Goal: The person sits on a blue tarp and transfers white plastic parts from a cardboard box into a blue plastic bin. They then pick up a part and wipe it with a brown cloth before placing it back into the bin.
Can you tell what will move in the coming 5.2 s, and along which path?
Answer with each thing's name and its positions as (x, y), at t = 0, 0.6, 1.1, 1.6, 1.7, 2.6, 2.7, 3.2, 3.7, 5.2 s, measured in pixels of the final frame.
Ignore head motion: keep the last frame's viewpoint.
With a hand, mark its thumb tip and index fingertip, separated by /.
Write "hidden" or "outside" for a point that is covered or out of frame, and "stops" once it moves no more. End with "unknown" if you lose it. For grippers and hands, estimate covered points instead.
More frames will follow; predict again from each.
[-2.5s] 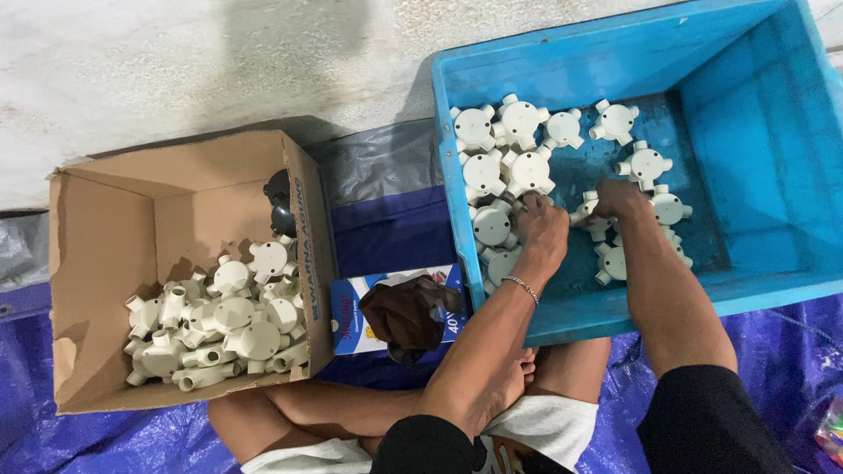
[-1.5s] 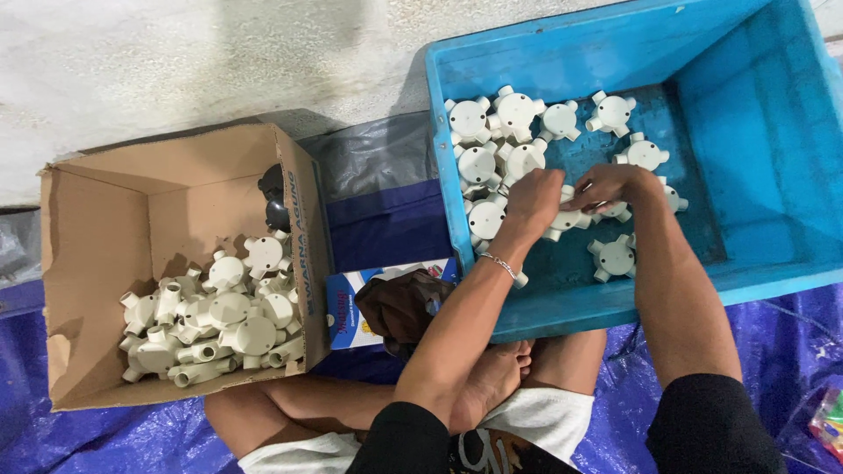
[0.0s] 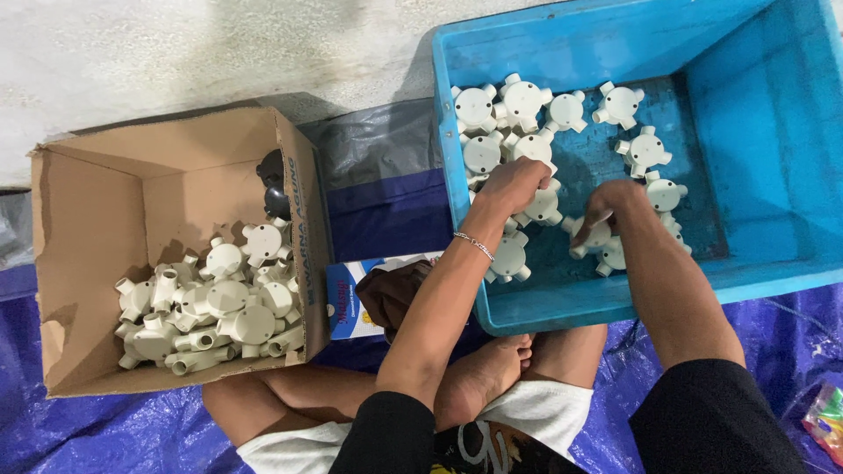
white plastic junction box: (590, 234) (542, 259) (542, 259) (542, 259) (542, 259) (542, 259) (542, 259) (542, 259) (542, 259) hidden
white plastic junction box: (614, 254) (614, 254) (614, 254) (580, 258) (587, 257) (545, 203) stops
white plastic junction box: hidden hidden hidden hidden hidden (634, 243) (634, 243) (634, 243) (631, 246) (551, 257)
left hand: (541, 182)/(541, 182) (535, 189)/(539, 185) (533, 181)/(531, 183) (526, 171)/(525, 178) (528, 171)/(524, 177) (524, 170)/(525, 178) (528, 171)/(527, 177) (534, 174)/(528, 180) (518, 185)/(531, 186) (536, 187)/(542, 185)
right hand: (572, 251)/(605, 233) (567, 238)/(580, 239) (625, 226)/(629, 219) (590, 228)/(604, 226) (613, 222)/(622, 222) (560, 192)/(569, 182) (558, 187)/(569, 177) (589, 153)/(612, 182) (610, 244)/(652, 219) (579, 240)/(581, 231)

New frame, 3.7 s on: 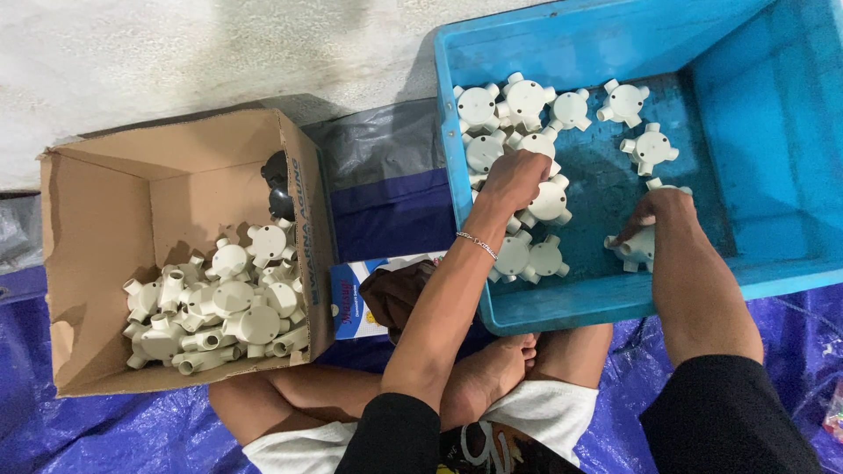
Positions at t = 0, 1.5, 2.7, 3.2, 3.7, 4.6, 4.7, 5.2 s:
white plastic junction box: (637, 245) (556, 256) (556, 256) (556, 256) (556, 256) hidden hidden hidden
white plastic junction box: hidden (638, 245) (620, 243) (601, 240) (576, 254) (559, 255) stops
white plastic junction box: (669, 192) (669, 192) (669, 192) (669, 192) (669, 192) (669, 192) (656, 211) (631, 213)
left hand: (523, 184)/(536, 184) (541, 186)/(547, 183) (541, 187)/(546, 186) (532, 185)/(544, 185) (544, 186)/(546, 185) (532, 185)/(542, 188) stops
right hand: (616, 243)/(659, 217) (585, 239)/(587, 229) (627, 223)/(638, 214) (604, 240)/(597, 231) (578, 253)/(573, 242) (643, 194)/(695, 170) (634, 213)/(677, 192) (600, 209)/(644, 200)

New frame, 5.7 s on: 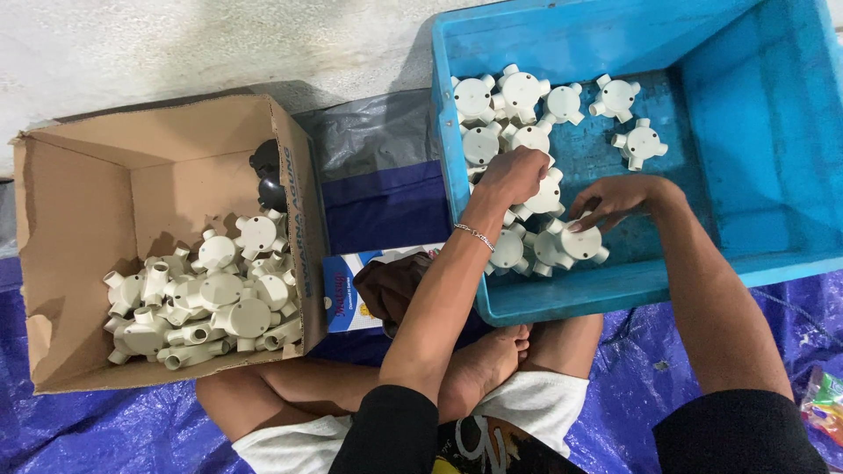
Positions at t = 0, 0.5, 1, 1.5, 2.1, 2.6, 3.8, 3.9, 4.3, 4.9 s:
white plastic junction box: (580, 238) (559, 242) (548, 243) stops
white plastic junction box: (641, 142) (641, 142) (635, 143) (601, 175) (614, 149) (493, 95) (473, 86) stops
white plastic junction box: (562, 103) (562, 103) (562, 103) (562, 103) (562, 103) (562, 103) (562, 103) (562, 103) (557, 118) (595, 104)
left hand: (536, 180)/(538, 182) (536, 179)/(539, 182) (525, 173)/(534, 177) (519, 178)/(529, 182) (523, 181)/(532, 184) (531, 183)/(531, 182) (535, 184)/(534, 182) (534, 184)/(535, 178) (538, 187)/(538, 179) (531, 177)/(539, 182)
right hand: (572, 231)/(568, 221) (565, 233)/(575, 203) (614, 146)/(643, 132) (582, 173)/(607, 147) (628, 139)/(643, 138) (500, 88)/(513, 85) (595, 63)/(597, 63) (590, 92)/(588, 81) (545, 134)/(566, 97) (581, 129)/(614, 90)

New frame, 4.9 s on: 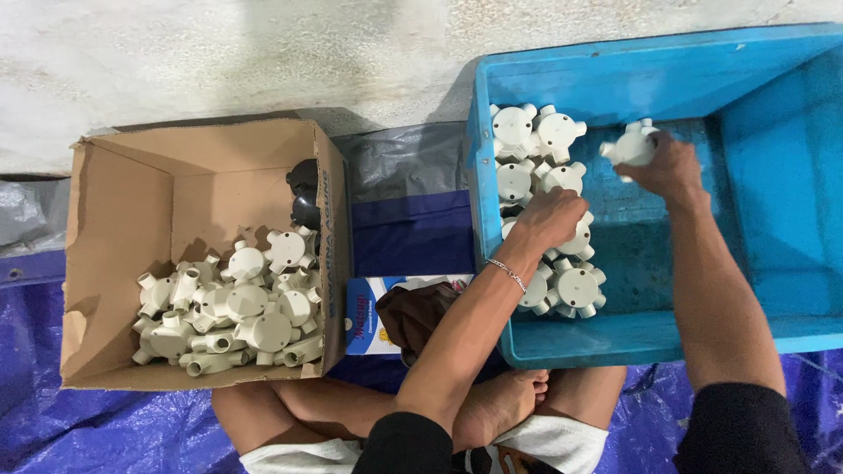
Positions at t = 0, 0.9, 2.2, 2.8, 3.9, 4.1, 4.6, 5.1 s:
white plastic junction box: (632, 149) (519, 180) (519, 180) (519, 180) (519, 180) hidden hidden hidden
white plastic junction box: (652, 142) (652, 142) (631, 177) (586, 117) (563, 122) (568, 122) (565, 126) (562, 129)
left hand: (563, 217)/(571, 222) (613, 224)/(604, 215) (618, 204)/(620, 184) (579, 157)/(576, 124) (564, 174)/(561, 145) (561, 160)/(564, 131) (473, 157)/(472, 156) (316, 245)/(318, 256)
right hand: (616, 172)/(653, 136) (521, 197)/(527, 149) (623, 199)/(643, 162) (577, 138)/(606, 102) (577, 148)/(593, 102) (583, 136)/(594, 105) (483, 164)/(480, 160) (329, 255)/(331, 252)

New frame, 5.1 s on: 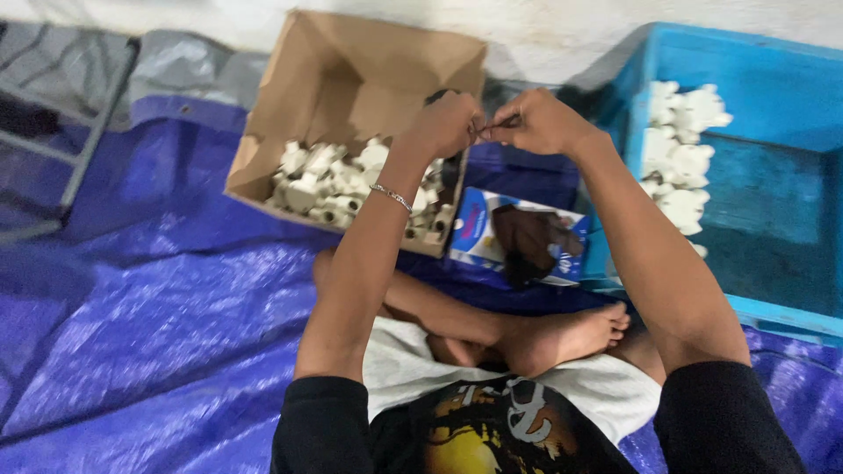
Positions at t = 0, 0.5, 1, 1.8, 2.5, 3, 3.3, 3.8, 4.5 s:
white plastic junction box: hidden (411, 193) (423, 197) (519, 188) (523, 228) (512, 224) (510, 222) (514, 228) (516, 229)
brown cloth: (532, 242) (532, 242) (532, 242) (532, 242) (556, 218) (521, 236) (521, 228) (537, 229) (537, 235)
left hand: (468, 135)/(468, 144) (394, 191)/(389, 180) (405, 195)/(412, 183) (516, 207)/(529, 162) (524, 256)/(520, 201) (511, 251)/(505, 212) stops
right hand: (488, 138)/(486, 138) (424, 205)/(419, 178) (427, 205)/(431, 183) (498, 248)/(533, 165) (555, 235)/(564, 200) (508, 249)/(508, 237) (509, 244)/(509, 236) (526, 228)/(530, 225) (532, 230)/(536, 217)

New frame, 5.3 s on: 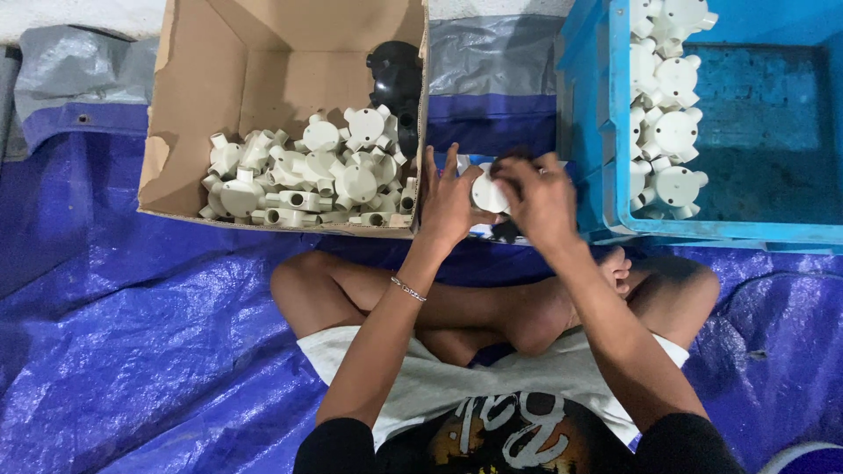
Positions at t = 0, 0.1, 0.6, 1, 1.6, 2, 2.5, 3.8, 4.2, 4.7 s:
white plastic junction box: (491, 192) (493, 186) (491, 190) (497, 189) (484, 187) (488, 188) (487, 186) (495, 184) (488, 184) (504, 176)
brown cloth: (511, 188) (497, 197) (516, 198) (535, 201) (508, 180) (510, 183) (516, 181) (529, 187) (517, 184) (549, 198)
left hand: (496, 221)/(483, 176) (490, 217)/(480, 171) (505, 220)/(483, 169) (505, 214)/(481, 174) (491, 201)/(488, 175) (493, 199)/(492, 176) (491, 193)/(487, 177) (494, 200)/(495, 177) (490, 201)/(488, 177) (514, 185)/(492, 173)
right hand: (502, 184)/(501, 168) (488, 211)/(487, 194) (508, 204)/(504, 187) (530, 187)/(529, 173) (502, 170)/(498, 166) (514, 175)/(506, 174) (506, 194)/(502, 179) (518, 205)/(510, 191) (513, 184)/(505, 173) (594, 204)/(591, 183)

